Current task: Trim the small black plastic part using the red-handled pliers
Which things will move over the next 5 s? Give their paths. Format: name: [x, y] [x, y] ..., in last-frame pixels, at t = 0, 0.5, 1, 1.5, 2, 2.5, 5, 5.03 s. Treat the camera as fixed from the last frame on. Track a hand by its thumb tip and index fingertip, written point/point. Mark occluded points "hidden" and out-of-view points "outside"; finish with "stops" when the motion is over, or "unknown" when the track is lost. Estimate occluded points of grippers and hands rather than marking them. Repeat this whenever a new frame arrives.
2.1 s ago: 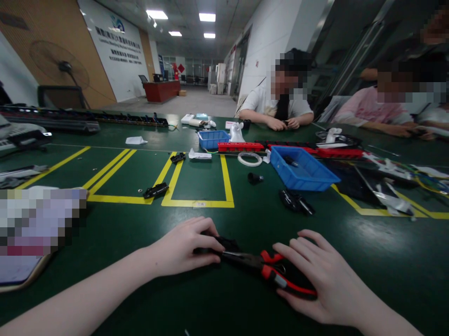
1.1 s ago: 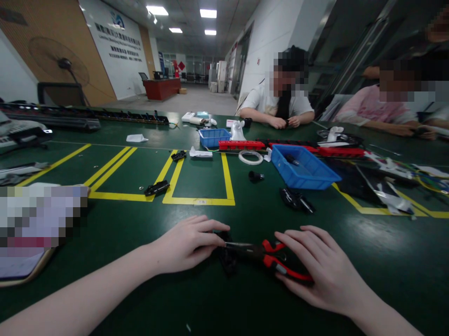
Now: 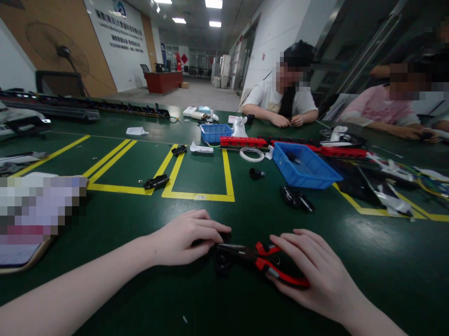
red-handled pliers: [262, 259] [263, 255] [264, 257] [266, 258] [267, 259] [269, 259] [276, 252] [276, 252]
small black plastic part: [223, 255] [222, 256] [223, 255] [225, 254] [226, 246] [223, 244] [228, 246] [228, 246]
left hand: [210, 244]/[224, 248] [210, 244]/[223, 247] [211, 243]/[223, 248] [212, 249]/[222, 249] [214, 254]/[219, 247] [214, 257]/[221, 247] unknown
right hand: [276, 267]/[271, 236] [276, 265]/[271, 235] [278, 265]/[272, 237] [280, 264]/[274, 236] [281, 269]/[274, 238] [283, 271]/[276, 241] [286, 261]/[284, 230] [287, 261]/[284, 230]

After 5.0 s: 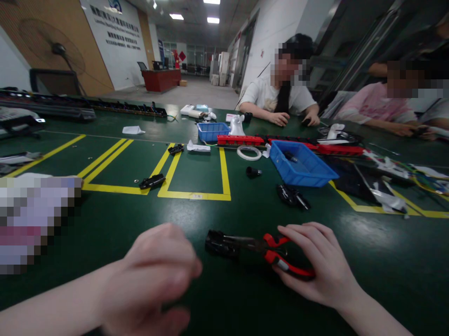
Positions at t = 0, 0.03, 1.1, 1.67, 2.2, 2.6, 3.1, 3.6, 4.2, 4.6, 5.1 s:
red-handled pliers: [270, 250] [270, 250] [260, 255] stops
right hand: [280, 259]/[278, 228] [280, 259]/[278, 228] [272, 262]/[267, 234] [275, 266]/[269, 239] [270, 267]/[266, 241] [277, 268]/[268, 240] [272, 267]/[265, 240] [277, 267]/[266, 238] [275, 268]/[265, 239] [274, 266]/[265, 238] [275, 263]/[267, 233]

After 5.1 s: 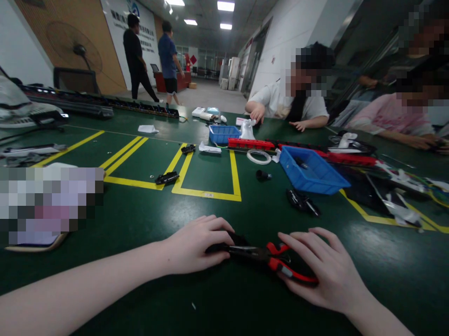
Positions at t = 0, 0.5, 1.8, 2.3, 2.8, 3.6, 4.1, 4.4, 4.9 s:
small black plastic part: [234, 247] [234, 248] [231, 259] stops
left hand: [226, 257]/[234, 250] [223, 249]/[232, 248] [229, 285]/[241, 242] [231, 286]/[238, 253] [232, 284]/[241, 249] [230, 286]/[228, 254] [230, 284]/[229, 256] [229, 286]/[233, 253] [230, 288]/[240, 249]
right hand: [286, 264]/[280, 234] [287, 260]/[283, 232] [282, 261]/[277, 234] [283, 261]/[276, 235] [284, 259]/[278, 236] [286, 253]/[286, 227] [286, 259]/[282, 237] stops

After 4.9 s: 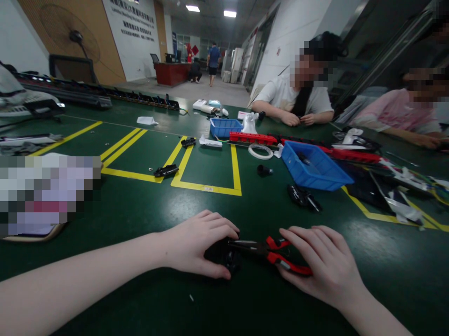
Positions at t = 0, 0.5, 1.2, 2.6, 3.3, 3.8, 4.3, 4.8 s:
left hand: [229, 281]/[240, 243] [225, 282]/[243, 236] [225, 278]/[231, 247] [225, 278]/[234, 248] [225, 277]/[234, 246] [224, 276]/[234, 247] [224, 281]/[233, 249] [224, 262]/[229, 250]

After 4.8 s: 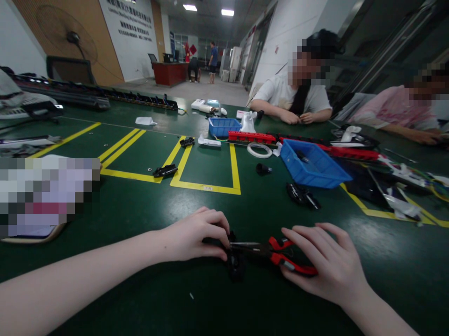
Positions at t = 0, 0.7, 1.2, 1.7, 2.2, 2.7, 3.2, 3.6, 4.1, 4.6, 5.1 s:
red-handled pliers: [274, 251] [275, 250] [272, 253] [274, 254] [272, 249] [269, 242] [272, 247] [272, 250] [275, 249] [281, 238] [277, 248]
small black plastic part: [235, 257] [235, 242] [234, 241] [236, 244] [237, 242] [234, 243] [237, 245] [240, 246] stops
left hand: [224, 260]/[228, 249] [226, 249]/[226, 243] [226, 248]/[228, 243] [223, 250]/[229, 244] [225, 253]/[229, 244] [224, 252]/[228, 243] [225, 255]/[230, 247] [226, 256]/[233, 250] [227, 253]/[236, 249] [226, 254]/[238, 250] [226, 256]/[234, 246]
right hand: [287, 252]/[283, 229] [286, 252]/[281, 227] [284, 256]/[278, 234] [283, 257]/[279, 235] [282, 255]/[278, 232] [278, 257]/[276, 233] [281, 260]/[276, 234] [286, 259]/[283, 232] [292, 255]/[288, 229] [290, 248]/[287, 222] [285, 256]/[284, 232]

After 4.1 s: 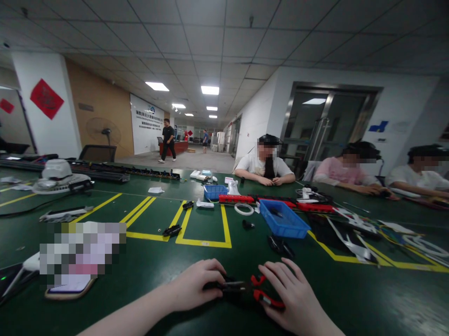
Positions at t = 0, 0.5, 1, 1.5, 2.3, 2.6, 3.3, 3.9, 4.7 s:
red-handled pliers: [255, 288] [258, 277] [257, 287] [257, 289] [258, 286] [257, 289] [256, 289] stops
right hand: [269, 294]/[259, 267] [266, 287]/[259, 262] [264, 295]/[258, 271] [263, 298]/[258, 273] [262, 294]/[260, 271] [262, 296]/[259, 272] [261, 295]/[258, 272] [260, 299]/[257, 276] [257, 299]/[256, 278]

